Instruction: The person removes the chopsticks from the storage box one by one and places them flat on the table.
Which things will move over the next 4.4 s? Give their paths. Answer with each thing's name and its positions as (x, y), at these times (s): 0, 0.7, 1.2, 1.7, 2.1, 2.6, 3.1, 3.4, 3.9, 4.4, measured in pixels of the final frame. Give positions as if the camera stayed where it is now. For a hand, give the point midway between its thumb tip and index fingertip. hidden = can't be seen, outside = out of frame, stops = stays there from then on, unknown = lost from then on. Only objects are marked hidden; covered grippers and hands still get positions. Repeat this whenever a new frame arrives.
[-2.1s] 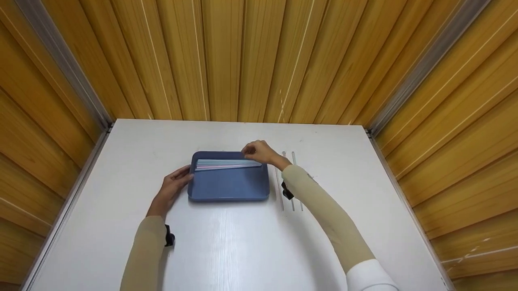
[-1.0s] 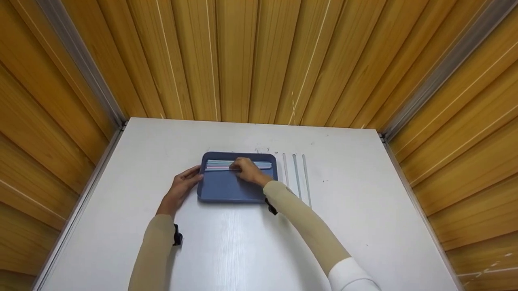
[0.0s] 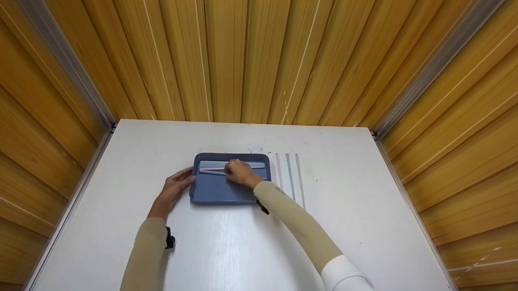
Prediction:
light blue chopstick: (231, 175) (230, 171) (240, 170) (254, 163) (275, 161) (294, 169) (306, 176) (311, 180) (312, 186) (312, 184)
right hand: (231, 176) (231, 171) (240, 168) (258, 159) (280, 155) (299, 163) (311, 170) (315, 174) (316, 180) (315, 180)

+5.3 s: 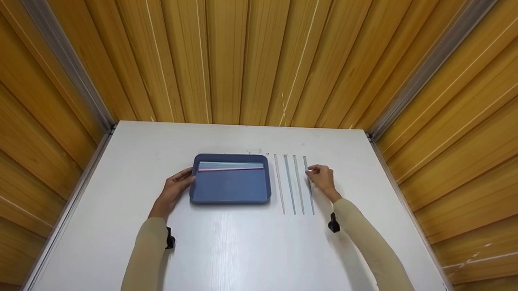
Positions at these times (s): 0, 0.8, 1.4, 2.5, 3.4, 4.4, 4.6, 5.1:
pink chopstick: (231, 169) (231, 169) (231, 169) (230, 169) (231, 172) (237, 165) (238, 163) (248, 161)
right hand: (311, 173) (259, 161) (231, 175) (228, 174) (232, 175) (235, 162) (240, 160) (251, 158)

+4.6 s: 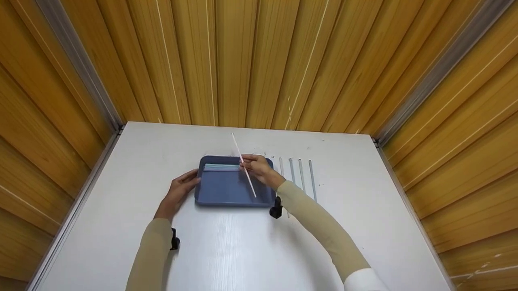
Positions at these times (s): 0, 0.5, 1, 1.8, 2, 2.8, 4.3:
pink chopstick: (244, 166) (254, 164) (260, 167) (279, 169) (284, 169) (297, 172) (326, 190)
right hand: (246, 163) (257, 161) (264, 164) (284, 167) (289, 169) (303, 174) (330, 187)

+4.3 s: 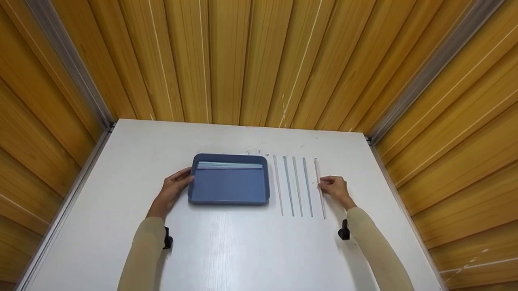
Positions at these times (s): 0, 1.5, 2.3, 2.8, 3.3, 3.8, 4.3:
right hand: (324, 185) (309, 171) (258, 167) (243, 169) (230, 175) stops

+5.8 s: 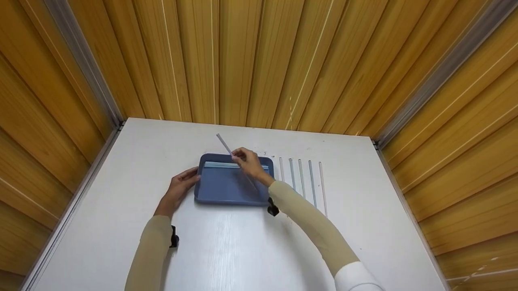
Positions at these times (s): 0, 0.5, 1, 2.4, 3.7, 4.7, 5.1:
purple chopstick: (238, 162) (257, 159) (282, 162) (328, 184) (334, 193) stops
right hand: (236, 159) (258, 150) (285, 153) (332, 177) (337, 187) (324, 171) (292, 162)

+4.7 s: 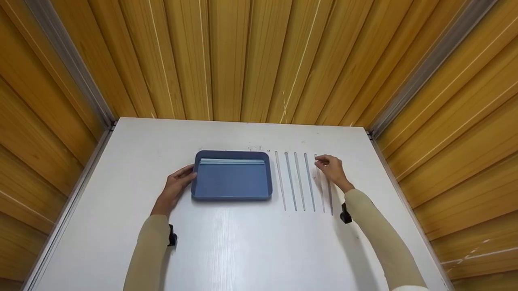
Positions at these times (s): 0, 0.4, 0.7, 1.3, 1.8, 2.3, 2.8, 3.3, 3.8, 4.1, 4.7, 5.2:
light blue chopstick: hidden hidden hidden (230, 163) (230, 163) (230, 163) (233, 168) (234, 170) (233, 175) (234, 175) (238, 170) (252, 163)
right hand: (320, 163) (287, 155) (260, 159) (237, 166) (234, 167) (235, 167) (236, 170) (235, 172) (231, 176) (232, 176) (237, 166) (253, 158)

